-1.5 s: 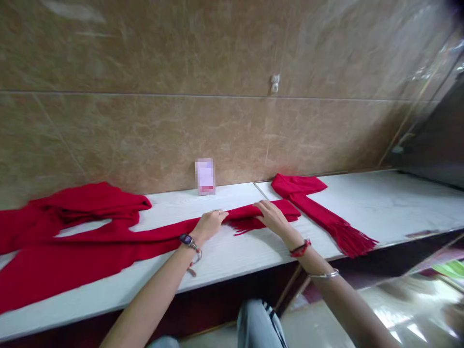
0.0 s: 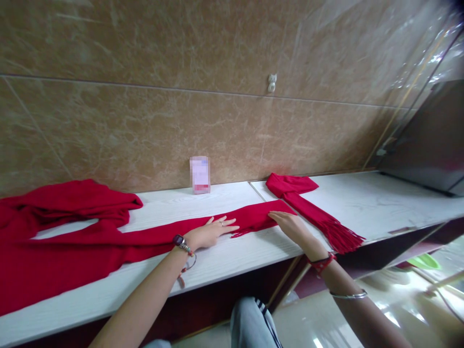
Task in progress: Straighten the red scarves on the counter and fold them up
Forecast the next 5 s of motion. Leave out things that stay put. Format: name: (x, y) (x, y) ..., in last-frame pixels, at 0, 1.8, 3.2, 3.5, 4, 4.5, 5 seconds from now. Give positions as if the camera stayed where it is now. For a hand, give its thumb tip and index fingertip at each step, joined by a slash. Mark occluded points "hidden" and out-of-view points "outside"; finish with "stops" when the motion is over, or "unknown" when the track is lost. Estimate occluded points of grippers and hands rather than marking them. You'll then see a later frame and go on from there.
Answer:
long red fringed scarf: (152, 241) (163, 237) (166, 236) (166, 236) (165, 237) (159, 239) (152, 240)
left hand: (211, 238)/(240, 229) (235, 239)/(241, 228) stops
right hand: (283, 221)/(268, 216) (288, 208)/(280, 199) (291, 218)/(284, 216) (286, 213)/(276, 209) (277, 213)/(270, 210) (226, 220)/(222, 213) (229, 221)/(224, 218)

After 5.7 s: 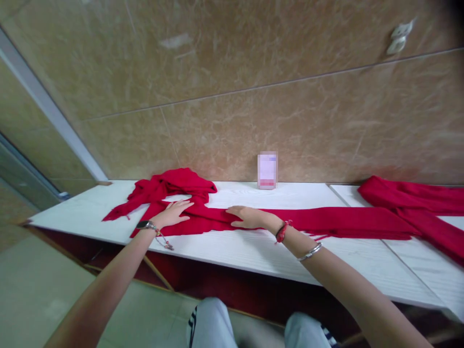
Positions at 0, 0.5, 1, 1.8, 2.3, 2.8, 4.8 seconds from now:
left hand: (189, 217)/(194, 204) (174, 206)/(178, 205) (164, 224)/(170, 224) (157, 221)/(169, 217) (157, 202)/(154, 191) (183, 214)/(183, 204) unknown
right hand: (233, 224)/(226, 213) (237, 215)/(225, 211) (232, 227)/(222, 227) stops

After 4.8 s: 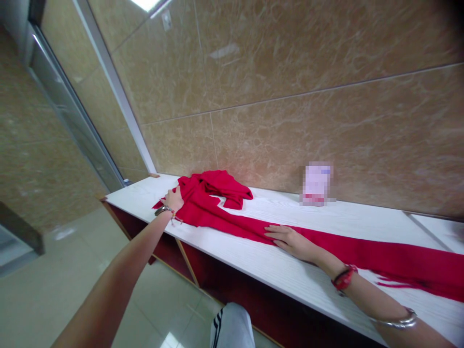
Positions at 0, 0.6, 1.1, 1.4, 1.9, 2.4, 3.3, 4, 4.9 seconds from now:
long red fringed scarf: (261, 231) (264, 231) (265, 232) (264, 231) (265, 231) (265, 231) (267, 228) (273, 230) (276, 233)
right hand: (275, 241)/(262, 236) (276, 236)/(264, 231) (276, 243)/(263, 239) (276, 245)/(262, 239) (274, 248)/(262, 237) (280, 249)/(267, 236) (336, 252)/(325, 243) (414, 255)/(396, 242) (346, 256)/(336, 250)

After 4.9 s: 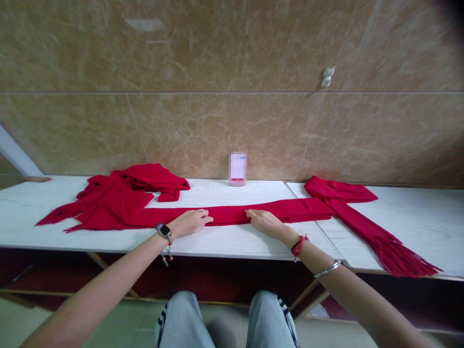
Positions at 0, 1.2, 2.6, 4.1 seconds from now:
long red fringed scarf: (207, 217) (205, 217) (206, 216) (197, 219)
left hand: (205, 221)/(211, 220) (219, 222)/(226, 217) (226, 219)/(230, 209) (145, 226)/(166, 218)
right hand: (252, 219)/(248, 217) (239, 229)/(231, 218) (287, 202)/(284, 195) (192, 229)/(192, 214)

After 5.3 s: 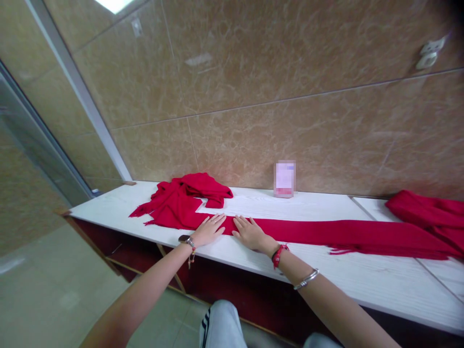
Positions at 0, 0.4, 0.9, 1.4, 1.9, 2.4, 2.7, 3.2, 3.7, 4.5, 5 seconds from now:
long red fringed scarf: (242, 228) (245, 227) (246, 225) (257, 225) (256, 226) (254, 226) (257, 226) (259, 225) (261, 225) (267, 219) (267, 217)
left hand: (224, 230)/(227, 219) (224, 229)/(227, 218) (223, 228)/(226, 217) (271, 220)/(269, 211) (278, 227)/(279, 217) (282, 235)/(285, 226) (272, 233)/(282, 234) (274, 227)/(284, 227) (285, 218)/(280, 219) (404, 175)/(402, 179) (340, 225)/(349, 214)
right hand: (234, 233)/(234, 220) (286, 230)/(281, 221) (278, 232)/(273, 221) (300, 228)/(295, 215) (398, 234)/(386, 227) (309, 241)/(296, 236) (313, 239)/(297, 230) (304, 235)/(300, 234) (297, 233)/(293, 232) (431, 202)/(404, 187) (422, 228)/(411, 216)

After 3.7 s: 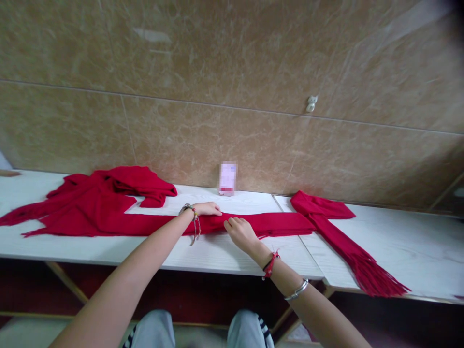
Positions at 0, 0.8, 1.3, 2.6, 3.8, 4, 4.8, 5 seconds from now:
long red fringed scarf: (199, 224) (205, 218) (206, 217) (200, 217) (197, 224) (195, 225) (194, 224) (191, 224)
left hand: (222, 216)/(218, 218) (296, 181)/(295, 184) (260, 219)/(267, 210) (263, 210)/(273, 203) (284, 216)/(283, 210) (280, 221)/(279, 212) (278, 217)/(274, 209) (269, 207)/(267, 204)
right hand: (229, 229)/(227, 228) (305, 199)/(295, 190) (303, 217)/(299, 209) (308, 218)/(299, 209) (294, 210)/(287, 203) (287, 219)/(281, 214) (288, 219)/(283, 213) (280, 211)/(276, 203)

